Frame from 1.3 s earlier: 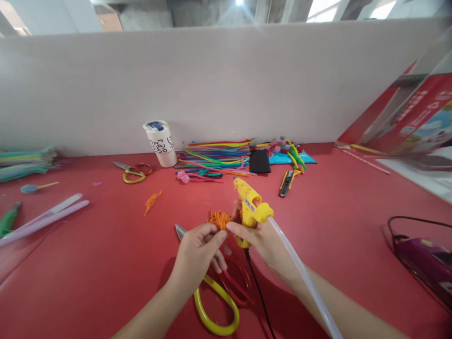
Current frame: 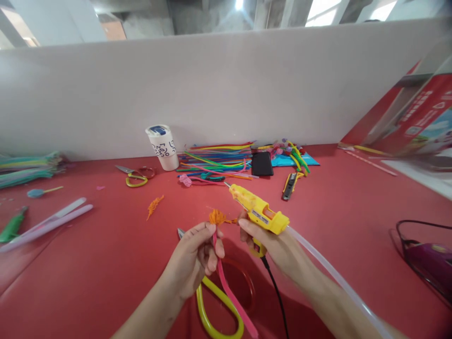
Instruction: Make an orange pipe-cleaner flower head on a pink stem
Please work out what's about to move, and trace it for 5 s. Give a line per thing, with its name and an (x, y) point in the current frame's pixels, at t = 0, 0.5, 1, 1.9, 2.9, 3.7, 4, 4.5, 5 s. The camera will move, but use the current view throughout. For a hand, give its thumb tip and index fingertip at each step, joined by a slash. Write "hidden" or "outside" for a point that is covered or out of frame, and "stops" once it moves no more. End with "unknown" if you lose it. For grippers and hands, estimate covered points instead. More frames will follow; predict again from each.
orange pipe-cleaner flower on pink stem: (216, 221) (223, 228) (223, 252) (222, 246) (210, 243) (209, 237) (209, 232) (206, 230) (196, 212)
yellow hot glue gun: (258, 214) (255, 219) (252, 220) (246, 224) (276, 224) (263, 215) (257, 213) (263, 220) (256, 235)
left hand: (216, 224)/(221, 236) (223, 235)/(226, 248) (221, 249)/(232, 249) (221, 246)/(224, 250) (209, 242)/(216, 239) (207, 237)/(214, 237) (204, 236)/(211, 246) (202, 236)/(208, 243) (199, 218)/(195, 228)
right hand: (241, 220)/(242, 229) (234, 232)/(240, 228) unknown

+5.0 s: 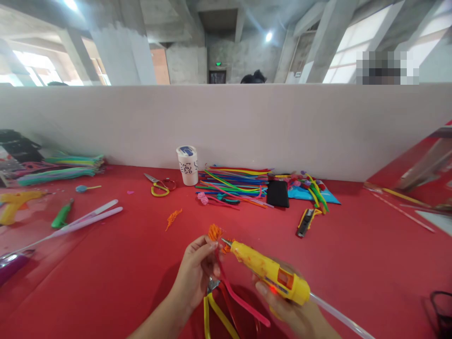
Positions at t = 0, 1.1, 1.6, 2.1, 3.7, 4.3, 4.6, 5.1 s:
orange pipe-cleaner flower on pink stem: (215, 235) (218, 236) (218, 236) (219, 236) (220, 238) (227, 244) (228, 244) (231, 248)
yellow hot glue gun: (270, 271) (263, 270) (263, 270) (263, 270) (272, 238) (263, 229) (266, 232) (266, 232)
left hand: (218, 242)/(213, 250) (222, 246)/(217, 252) (221, 244)/(218, 251) (221, 245)/(217, 252) (223, 245)/(220, 251) (229, 249)/(223, 256) (230, 251)/(225, 257) (232, 255)/(231, 263)
right hand: (256, 280)/(253, 281) (251, 276)/(255, 291) (252, 276)/(254, 290) (252, 277)/(249, 285) (262, 240)/(267, 251) (260, 242)/(257, 246) (254, 248)/(251, 256) (258, 251)/(249, 250)

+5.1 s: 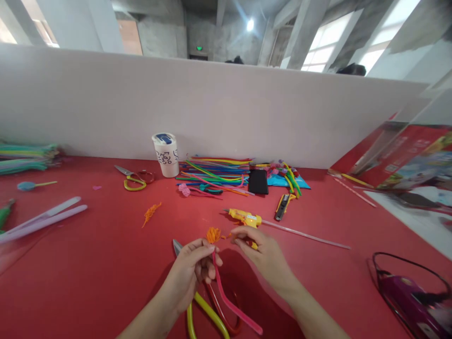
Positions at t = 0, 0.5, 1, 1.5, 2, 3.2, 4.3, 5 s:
orange pipe-cleaner flower on pink stem: (213, 238) (219, 244) (222, 248) (221, 246) (214, 261) stops
left hand: (215, 246)/(214, 253) (221, 253)/(217, 262) (224, 256)/(220, 265) (224, 254)/(220, 263) (215, 265)/(219, 258) (217, 265)/(219, 261) (212, 270)/(221, 259) (211, 270)/(220, 258)
right hand: (240, 239)/(232, 238) (232, 248)/(229, 252) (232, 248)/(228, 251) (234, 251)/(229, 251) (231, 262)/(229, 271) (229, 268)/(231, 274) stops

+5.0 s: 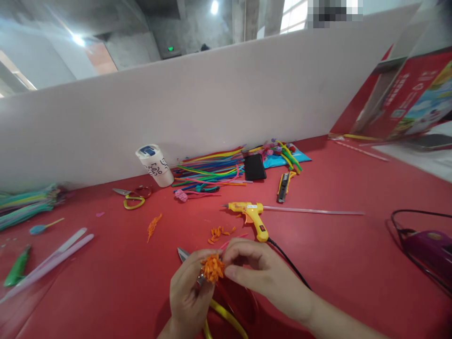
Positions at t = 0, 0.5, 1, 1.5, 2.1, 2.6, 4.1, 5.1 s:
orange pipe-cleaner flower on pink stem: (213, 268) (213, 267) (214, 267) (212, 261) (214, 242) (213, 249) (215, 257) (220, 274)
left hand: (215, 273)/(219, 259) (215, 270)/(220, 260) (216, 271)/(221, 260) (214, 265)/(217, 261) (218, 251)/(218, 257) (221, 258)/(221, 255) (225, 266)/(220, 268) (219, 271)/(221, 280)
right hand: (224, 271)/(226, 275) (225, 271)/(227, 274) (223, 271)/(227, 274) (227, 261)/(222, 262) (226, 264)/(230, 274) (224, 267)/(226, 276) (219, 274)/(227, 278) (230, 258)/(231, 268)

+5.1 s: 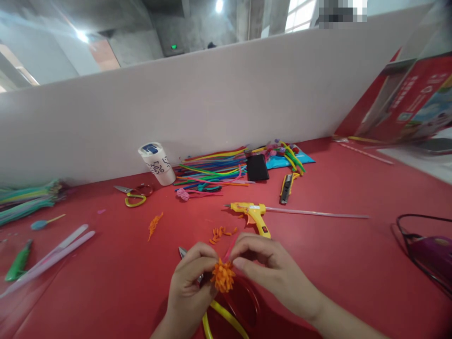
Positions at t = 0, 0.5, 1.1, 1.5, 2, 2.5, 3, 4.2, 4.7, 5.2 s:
orange pipe-cleaner flower on pink stem: (223, 275) (223, 274) (224, 274) (223, 273) (225, 273) (227, 274) (224, 271) (206, 239) (197, 233) (196, 231)
yellow hot glue gun: (252, 212) (252, 212) (252, 212) (252, 212) (252, 212) (252, 212) (252, 212) (245, 205) (257, 224) (243, 252)
left hand: (222, 271)/(224, 281) (222, 268)/(226, 278) (224, 269)/(226, 281) (223, 269)/(226, 281) (222, 271)/(226, 282) (223, 272)/(226, 283) (225, 269)/(226, 279) (210, 246)/(214, 257) (202, 239)/(206, 243) (200, 238)/(200, 245)
right hand: (234, 260)/(234, 270) (235, 261)/(240, 276) (234, 261)/(240, 272) (236, 261)/(240, 274) (234, 255)/(239, 269) (236, 258)/(240, 269) (234, 259)/(238, 268) (252, 213)/(254, 215) (249, 238)/(245, 237) (237, 262)/(242, 261)

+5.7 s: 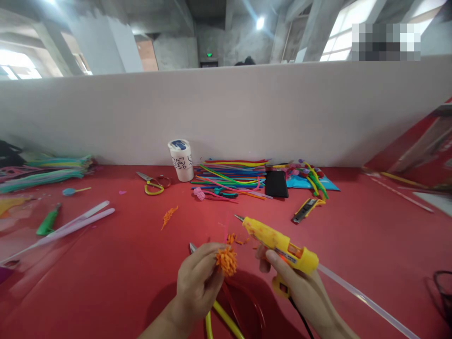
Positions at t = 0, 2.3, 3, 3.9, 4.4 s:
orange pipe-cleaner flower on pink stem: (226, 261) (236, 269) (238, 281) (213, 234) (213, 234)
yellow hot glue gun: (281, 249) hidden (280, 251) (275, 266) (266, 270)
left hand: (220, 265)/(235, 263) (236, 274)/(242, 285) (230, 286)/(239, 274) (217, 243)/(216, 250) (213, 242)/(213, 251)

